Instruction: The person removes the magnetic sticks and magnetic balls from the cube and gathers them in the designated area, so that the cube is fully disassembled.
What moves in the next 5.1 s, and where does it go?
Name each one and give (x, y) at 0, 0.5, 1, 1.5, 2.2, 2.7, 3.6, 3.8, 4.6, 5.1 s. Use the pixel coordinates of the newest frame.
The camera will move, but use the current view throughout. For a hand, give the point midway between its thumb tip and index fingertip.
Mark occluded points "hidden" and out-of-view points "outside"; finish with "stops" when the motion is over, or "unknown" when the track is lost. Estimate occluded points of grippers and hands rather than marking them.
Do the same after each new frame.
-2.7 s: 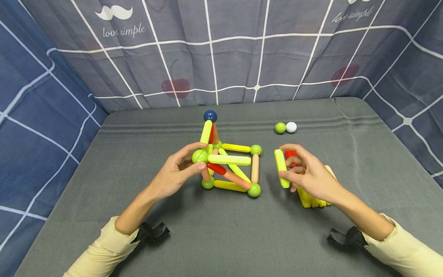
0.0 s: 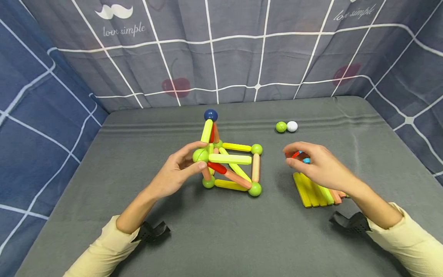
long yellow-green magnetic stick: (230, 159) (230, 159) (230, 158) (230, 160) (230, 162) (249, 163) (263, 173) (265, 177) (293, 174) (324, 167)
right hand: (285, 159) (245, 158) (237, 162) (234, 164) (232, 167) (244, 162) (255, 170) (258, 173) (286, 169) (317, 160)

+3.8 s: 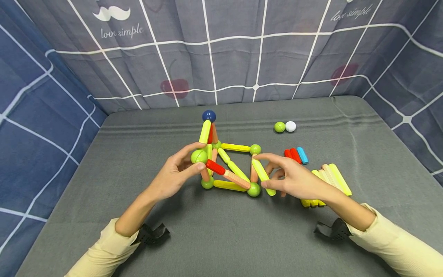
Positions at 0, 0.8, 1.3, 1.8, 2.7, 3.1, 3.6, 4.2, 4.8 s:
long yellow-green magnetic stick: (264, 177) (292, 174) (322, 167) (346, 168) (347, 180) stops
right hand: (257, 173) (284, 169) (315, 160) (341, 162) (344, 170) (340, 165) (280, 180) (252, 191) (250, 190)

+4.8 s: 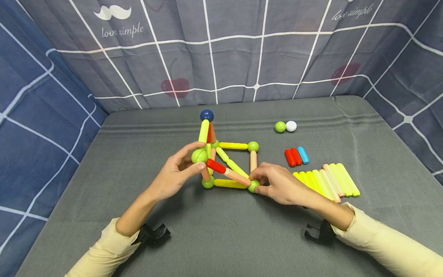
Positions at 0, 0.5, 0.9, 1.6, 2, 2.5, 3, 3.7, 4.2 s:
long peach magnetic stick: (237, 178) (238, 174) (238, 174) (238, 174) (239, 170) (240, 173) (243, 171) (256, 175) (265, 177)
right hand: (251, 190) (249, 183) (238, 180) (235, 179) (239, 176) (234, 175) (234, 172) (247, 172) (256, 175)

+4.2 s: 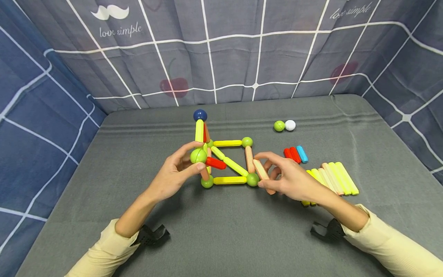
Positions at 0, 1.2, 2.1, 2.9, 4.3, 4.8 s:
long peach magnetic stick: (264, 176) (324, 174) (357, 178) stops
right hand: (255, 175) (313, 168) (346, 167) (346, 160) (213, 168) (208, 169)

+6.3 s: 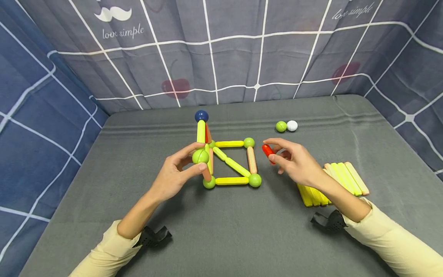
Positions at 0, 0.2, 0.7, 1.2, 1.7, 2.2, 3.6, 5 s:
short red magnetic stick: (269, 153) (286, 150) (309, 147) (310, 153) stops
left hand: (203, 157) (204, 157) (203, 157) (203, 157) (203, 157) (203, 157) (202, 157) (197, 137)
right hand: (266, 152) (282, 148) (305, 145) (307, 150) (306, 151) (306, 151) (251, 184) (253, 184)

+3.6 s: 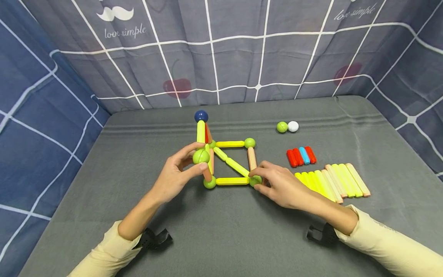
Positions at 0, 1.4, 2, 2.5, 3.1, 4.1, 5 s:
green magnetic ball: (201, 158) (203, 163) (203, 163) (207, 169) (228, 166) (258, 166) (258, 162)
partial cube of magnetic sticks and balls: (223, 158) (223, 160) (223, 160) (221, 162) (220, 159) (231, 164) (231, 164)
left hand: (203, 157) (199, 137) (200, 134) (195, 134) (185, 138) (201, 156) (202, 158)
right hand: (252, 185) (254, 184) (254, 184) (255, 177) (254, 152) (248, 148) (248, 165)

